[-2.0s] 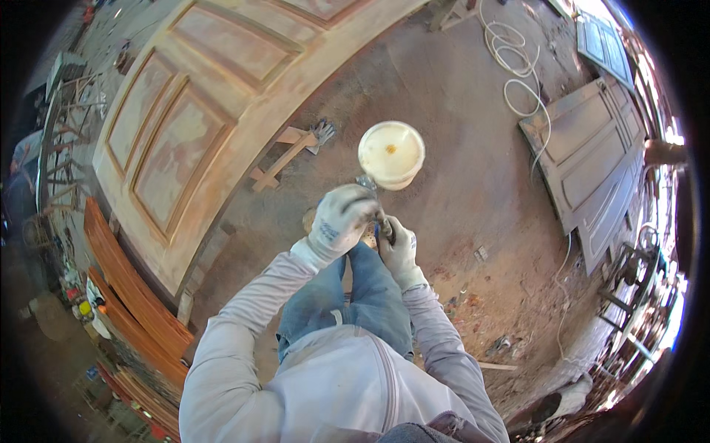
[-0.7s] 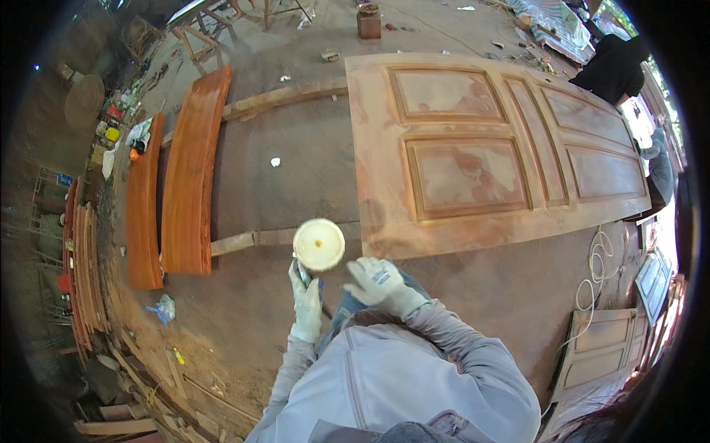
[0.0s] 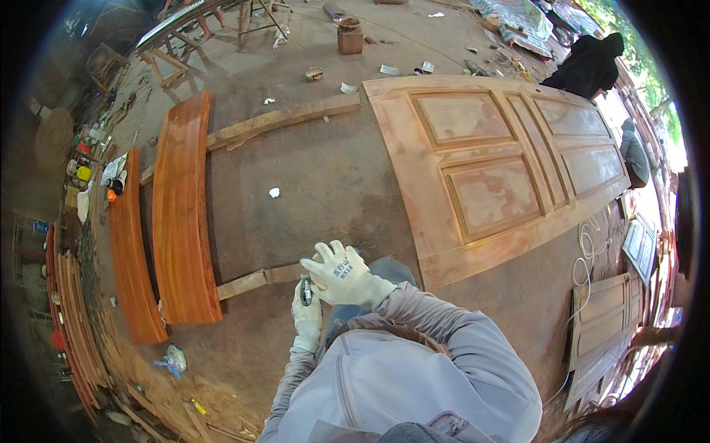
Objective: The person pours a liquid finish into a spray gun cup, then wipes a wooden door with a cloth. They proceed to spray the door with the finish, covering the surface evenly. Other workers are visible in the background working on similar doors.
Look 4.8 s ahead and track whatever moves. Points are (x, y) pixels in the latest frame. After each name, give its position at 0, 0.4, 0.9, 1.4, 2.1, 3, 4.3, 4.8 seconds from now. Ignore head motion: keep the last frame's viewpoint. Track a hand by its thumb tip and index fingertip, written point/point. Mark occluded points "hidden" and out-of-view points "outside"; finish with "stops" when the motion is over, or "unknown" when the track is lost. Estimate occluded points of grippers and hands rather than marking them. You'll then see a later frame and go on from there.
spray gun with cream plastic cup: (309, 288) (284, 259) (273, 143) (291, 69) (367, 10) outside outside outside
round cream cup lid: (322, 274) (306, 190) (295, 110) (290, 60) (366, 2) outside outside outside
left hand: (316, 290)/(308, 279) (286, 249)/(286, 237) (272, 137)/(270, 133) (287, 68)/(292, 70) (362, 9)/(367, 14) outside outside outside
right hand: (315, 287)/(308, 263) (284, 255)/(276, 237) (270, 125)/(266, 113) (313, 63)/(316, 60) (375, 14)/(382, 12) outside outside outside

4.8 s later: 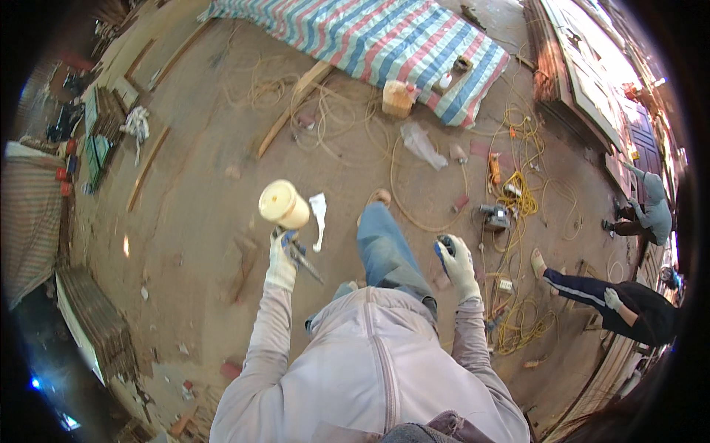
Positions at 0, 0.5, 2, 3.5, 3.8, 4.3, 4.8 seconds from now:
spray gun with cream plastic cup: (291, 226) (313, 141) (369, 109) outside outside outside outside
round cream cup lid: (276, 199) (310, 126) (386, 106) outside outside outside outside
plastic jug of amber finish: (398, 99) (398, 99) (370, 282) outside outside outside outside
red screw cap: (409, 87) (409, 87) (371, 297) outside outside outside outside
left hand: (292, 233)/(283, 227) (315, 143)/(306, 142) (370, 110)/(376, 92) outside outside outside outside
right hand: (438, 244)/(443, 236) (405, 109)/(397, 116) (359, 287)/(355, 288) outside outside outside outside

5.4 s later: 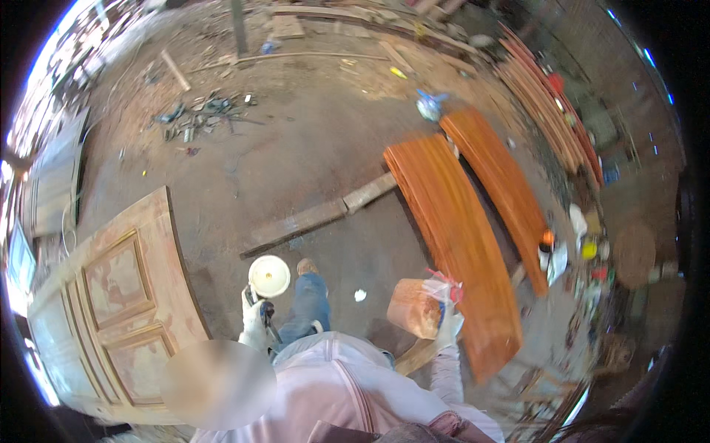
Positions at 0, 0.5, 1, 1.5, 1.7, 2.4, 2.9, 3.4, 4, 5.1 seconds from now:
spray gun with cream plastic cup: (262, 292) (246, 176) (254, 104) (234, 86) (237, 78) (261, 76) (251, 66) (260, 71) (259, 64) (256, 76)
round cream cup lid: (268, 276) (254, 160) (253, 97) (231, 83) (239, 75) (266, 71) (252, 56) (268, 54) (251, 63) (250, 77)
plastic jug of amber finish: (419, 307) (395, 193) (353, 93) (301, 60) (284, 63) (256, 69) stops
red screw cap: (455, 293) (418, 165) (362, 71) (299, 45) (285, 53) (253, 60) (251, 57) (251, 57) (251, 57) (255, 64)
left hand: (265, 298)/(252, 280) (250, 180)/(237, 170) (260, 103)/(248, 105) (237, 82)/(228, 89) (240, 75)/(230, 82) (262, 74)/(254, 81) (258, 72)/(248, 75) (256, 73)/(255, 74) (254, 69)/(249, 69) (254, 78)/(246, 81)
right hand: (443, 301)/(439, 307) (415, 177)/(412, 183) (361, 81)/(365, 91) (303, 52)/(309, 54) (289, 58)/(294, 60) (261, 62)/(261, 61) (251, 58)/(248, 56) (269, 55)/(268, 55) (249, 62)/(252, 67) (257, 66)/(254, 65)

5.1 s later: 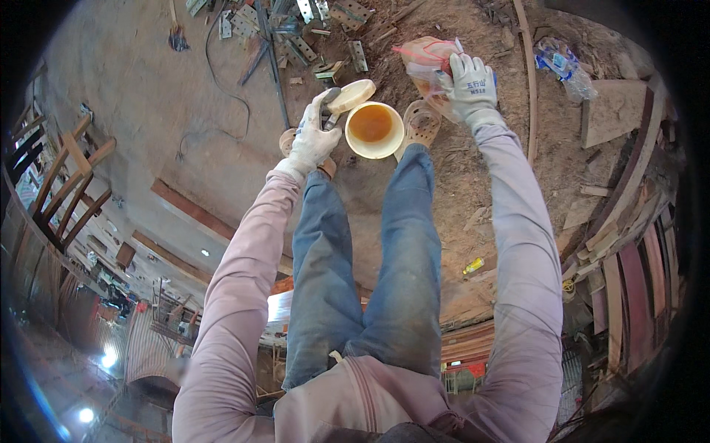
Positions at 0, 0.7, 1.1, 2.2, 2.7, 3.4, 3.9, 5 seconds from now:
round cream cup lid: (352, 95) (354, 91) (351, 93) (348, 96) (350, 100) (352, 99) (346, 97) (338, 103)
plastic jug of amber finish: (433, 73) (433, 73) (433, 73) (433, 73) (433, 73) (433, 73) (438, 76) (417, 145)
red screw cap: (450, 65) (451, 66) (455, 68) (454, 68) (459, 67) (475, 62) (451, 110) (414, 183)
left hand: (343, 119)/(331, 90) (342, 121)/(333, 87) (345, 118)/(329, 90) (340, 123)/(327, 93) (342, 127)/(329, 98) (340, 129)/(329, 97) (339, 126)/(325, 98) (335, 127)/(323, 104)
right hand: (442, 75)/(451, 59) (442, 76)/(453, 59) (446, 76)/(456, 62) (449, 80)/(458, 60) (472, 44)/(476, 46) (472, 78)/(467, 59) (445, 122)/(453, 106) (403, 195)/(414, 173)

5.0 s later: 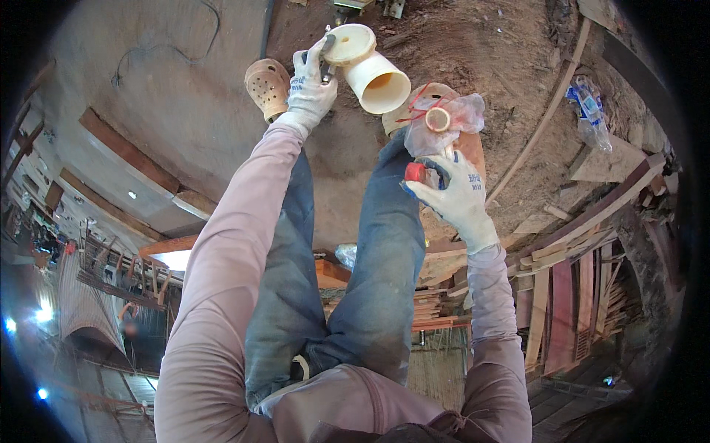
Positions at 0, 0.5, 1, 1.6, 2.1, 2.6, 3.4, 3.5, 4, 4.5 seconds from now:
spray gun with cream plastic cup: (353, 72) (344, 69) (344, 69) (344, 70) (375, 81) (428, 69) (375, 68) (371, 72) (363, 83) (373, 84)
round cream cup lid: (348, 43) (337, 41) (336, 42) (337, 43) (367, 53) (419, 38) (361, 31) (359, 35) (349, 45) (361, 45)
plastic jug of amber finish: (448, 137) (422, 128) (414, 124) (419, 126) (442, 137) (484, 133) (499, 74) stops
red screw cap: (415, 173) (371, 153) (363, 146) (362, 148) (408, 170) (490, 146) (501, 104) (519, 113) (535, 83) (540, 81)
left hand: (330, 72)/(328, 37) (322, 69)/(317, 39) (324, 66)/(318, 39) (324, 69)/(319, 40) (351, 79)/(348, 49) (398, 73)/(389, 31) (357, 72)/(336, 30) (354, 76)/(332, 34) (345, 88)/(322, 44) (354, 88)/(332, 45)
right hand: (407, 189)/(425, 164) (358, 163)/(382, 142) (345, 154)/(372, 138) (345, 158)/(374, 135) (399, 184)/(422, 161) (485, 162)/(492, 147) (502, 111)/(509, 101) (518, 119)/(530, 108) (535, 97)/(548, 77) (538, 77)/(552, 84)

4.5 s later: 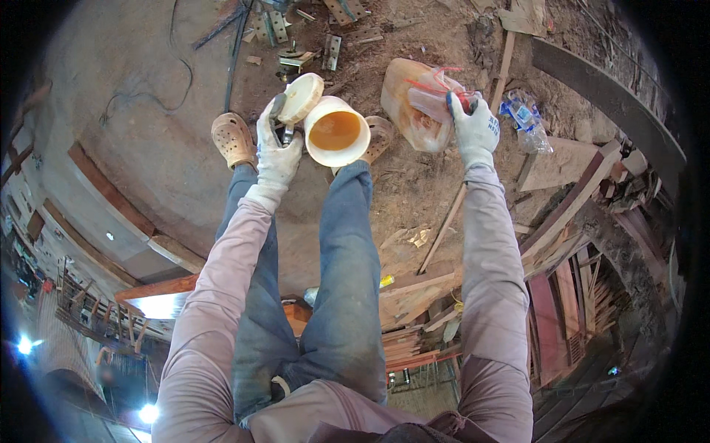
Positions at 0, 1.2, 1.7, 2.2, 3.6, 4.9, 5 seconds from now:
spray gun with cream plastic cup: (311, 128) (307, 145) (315, 148) (322, 155) (104, 413) hidden hidden
round cream cup lid: (300, 97) (295, 112) (305, 115) (315, 118) hidden hidden hidden
left hand: (296, 133)/(277, 99) (285, 147)/(272, 113) (291, 151)/(279, 114) (297, 156)/(284, 119) (124, 358)/(84, 328) unknown
right hand: (453, 98)/(470, 101) (456, 99)/(473, 107) (455, 90)/(465, 106) (452, 81)/(455, 106) unknown

